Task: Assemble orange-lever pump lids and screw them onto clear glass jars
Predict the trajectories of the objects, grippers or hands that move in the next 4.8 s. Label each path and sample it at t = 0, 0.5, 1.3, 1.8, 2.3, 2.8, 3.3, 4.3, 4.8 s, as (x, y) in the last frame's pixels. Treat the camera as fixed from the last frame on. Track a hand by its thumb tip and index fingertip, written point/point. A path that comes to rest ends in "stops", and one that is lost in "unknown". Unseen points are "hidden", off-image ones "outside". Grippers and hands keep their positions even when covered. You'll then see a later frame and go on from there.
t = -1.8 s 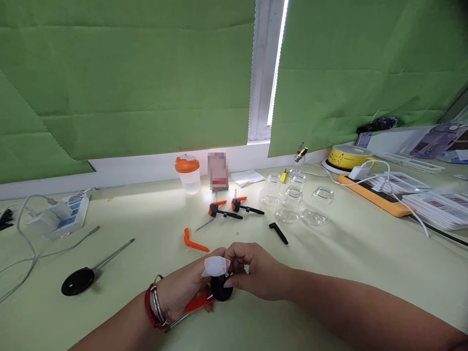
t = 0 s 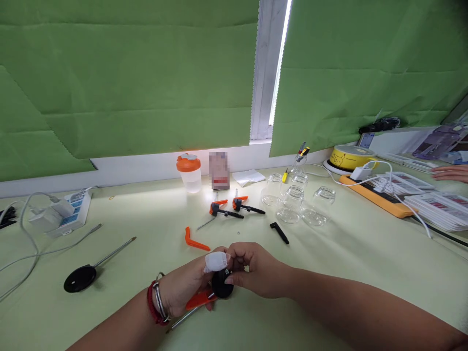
left hand: (230, 258)/(231, 270) (231, 260)/(231, 268) (229, 257)/(231, 270) (231, 260)/(232, 268) (231, 262)/(231, 269) (230, 263)/(231, 267) (231, 264)/(231, 269) (225, 254)/(232, 268) (229, 258)/(240, 260)

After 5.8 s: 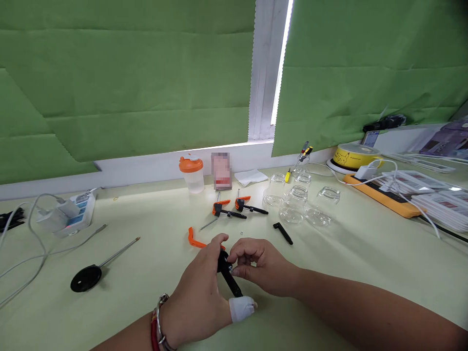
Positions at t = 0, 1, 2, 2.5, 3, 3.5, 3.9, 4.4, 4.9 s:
assembled black pump lid with orange lever: (224, 266) (223, 268) (225, 267) (230, 210) (195, 203) (192, 217) stops
black round cap with metal rod: (86, 279) (86, 279) (86, 279) (86, 279) (86, 279) (86, 279) (86, 279) (86, 279) (128, 271)
orange plastic lever: (196, 243) (196, 243) (196, 243) (196, 243) (196, 243) (196, 243) (196, 243) (193, 265) (221, 281)
left hand: (243, 305)/(227, 237) (245, 299)/(231, 242) (245, 294)/(226, 236) (203, 232)/(198, 211) (218, 252)/(221, 238) (221, 269)/(226, 246) (219, 269)/(225, 246) (125, 239)/(119, 240) unknown
right hand: (235, 274)/(230, 266) (234, 272)/(229, 273) (230, 270)/(236, 287) (239, 238)/(244, 244) (215, 216)/(216, 214) (215, 225)/(214, 224) (219, 226)/(217, 226) (210, 275)/(217, 272) (242, 284)/(246, 286)

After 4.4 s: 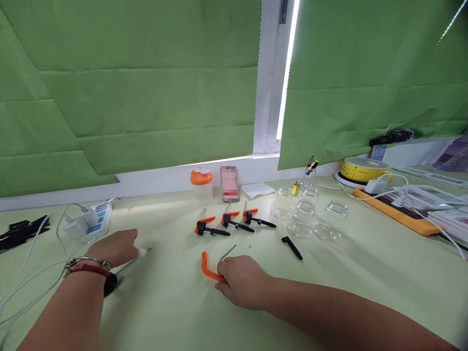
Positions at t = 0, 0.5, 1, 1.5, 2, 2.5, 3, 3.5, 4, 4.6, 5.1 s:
black round cap with metal rod: (110, 284) (146, 278) (184, 272) (223, 266) (220, 259) (228, 274) (239, 290) (211, 247) (228, 260) (248, 277) (242, 274)
orange plastic lever: (211, 272) (237, 286) (259, 254) (263, 265) (262, 266) (262, 273) (263, 283) (229, 238) (240, 248) (257, 262) (256, 268)
thin metal pin: (228, 252) (228, 252) (228, 252) (228, 252) (228, 252) (228, 252) (228, 252) (223, 256) (223, 314) (239, 253) (237, 285)
right hand: (220, 287)/(227, 285) (253, 298)/(257, 300) (259, 264)/(264, 279) (261, 279)/(265, 292) (260, 282)/(264, 296) (265, 292)/(263, 310) (260, 302)/(263, 313) (245, 271)/(226, 254) (235, 320)/(219, 317) (241, 252)/(237, 242) (236, 273)/(229, 270)

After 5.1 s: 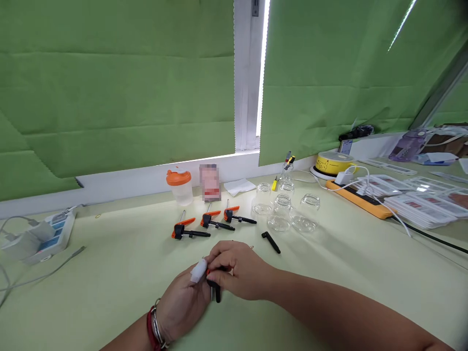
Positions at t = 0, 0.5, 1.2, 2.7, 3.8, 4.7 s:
black round cap with metal rod: (216, 281) (207, 270) (197, 257) (199, 261) (201, 265) (202, 257)
orange plastic lever: (213, 280) (209, 287) (199, 243) stops
thin metal pin: (212, 292) (209, 281) (206, 268) (215, 267) (212, 270) hidden
black plastic handle piece: (271, 242) (271, 242) (264, 236) (229, 269) (227, 269) (218, 271)
left hand: (212, 259)/(221, 262) (230, 294)/(236, 264) (208, 253)/(209, 246) (214, 267)/(209, 255) (217, 273)/(209, 247) (218, 281)/(198, 239)
right hand: (212, 278)/(205, 276) (222, 291)/(207, 291) (267, 241)/(269, 243) (235, 274)/(226, 277) (236, 274)/(224, 271) (224, 281)/(213, 274)

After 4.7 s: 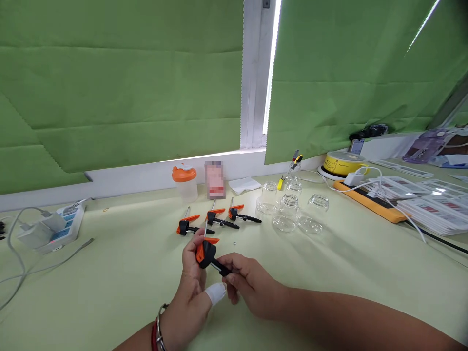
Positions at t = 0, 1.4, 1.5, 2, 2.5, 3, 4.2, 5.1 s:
black round cap with metal rod: (206, 253) (215, 257) (210, 261) (218, 288) (220, 291) (223, 303) stops
orange plastic lever: (207, 242) (216, 245) (201, 276) (195, 309) (196, 309) (196, 317) stops
black plastic handle piece: (222, 269) (225, 291) (218, 285) hidden hidden hidden hidden hidden
tiny metal nut: (235, 243) (235, 243) (234, 244) (232, 252) (228, 260) hidden hidden hidden
left hand: (222, 279)/(203, 236) (231, 309)/(216, 240) (227, 302)/(214, 239) (216, 270)/(224, 259) (224, 279)/(230, 261) (228, 287)/(237, 274) (228, 291)/(238, 275) (229, 294)/(239, 274)
right hand: (228, 279)/(217, 271) (228, 275)/(219, 275) (230, 261)/(226, 258) (241, 247)/(237, 254) (233, 264)/(228, 262) (235, 284)/(226, 290) (226, 293)/(224, 296) (228, 295)/(227, 298)

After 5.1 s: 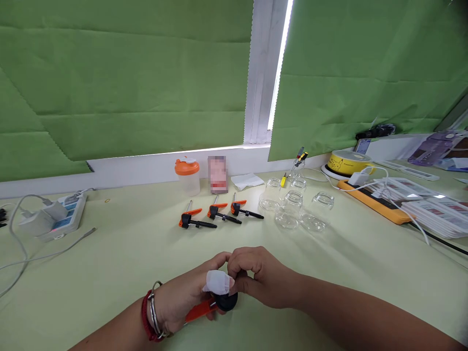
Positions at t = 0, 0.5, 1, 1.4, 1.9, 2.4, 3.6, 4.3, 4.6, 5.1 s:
left hand: (233, 287)/(243, 268) (234, 288)/(243, 267) (233, 292)/(244, 269) (232, 290)/(242, 271) (232, 290)/(241, 272) (232, 289)/(241, 273) (232, 283)/(240, 276) (231, 279)/(239, 277) stops
right hand: (231, 288)/(231, 291) (228, 295)/(227, 295) (231, 291)/(229, 296) (233, 290)/(229, 295) (231, 295)/(231, 292) stops

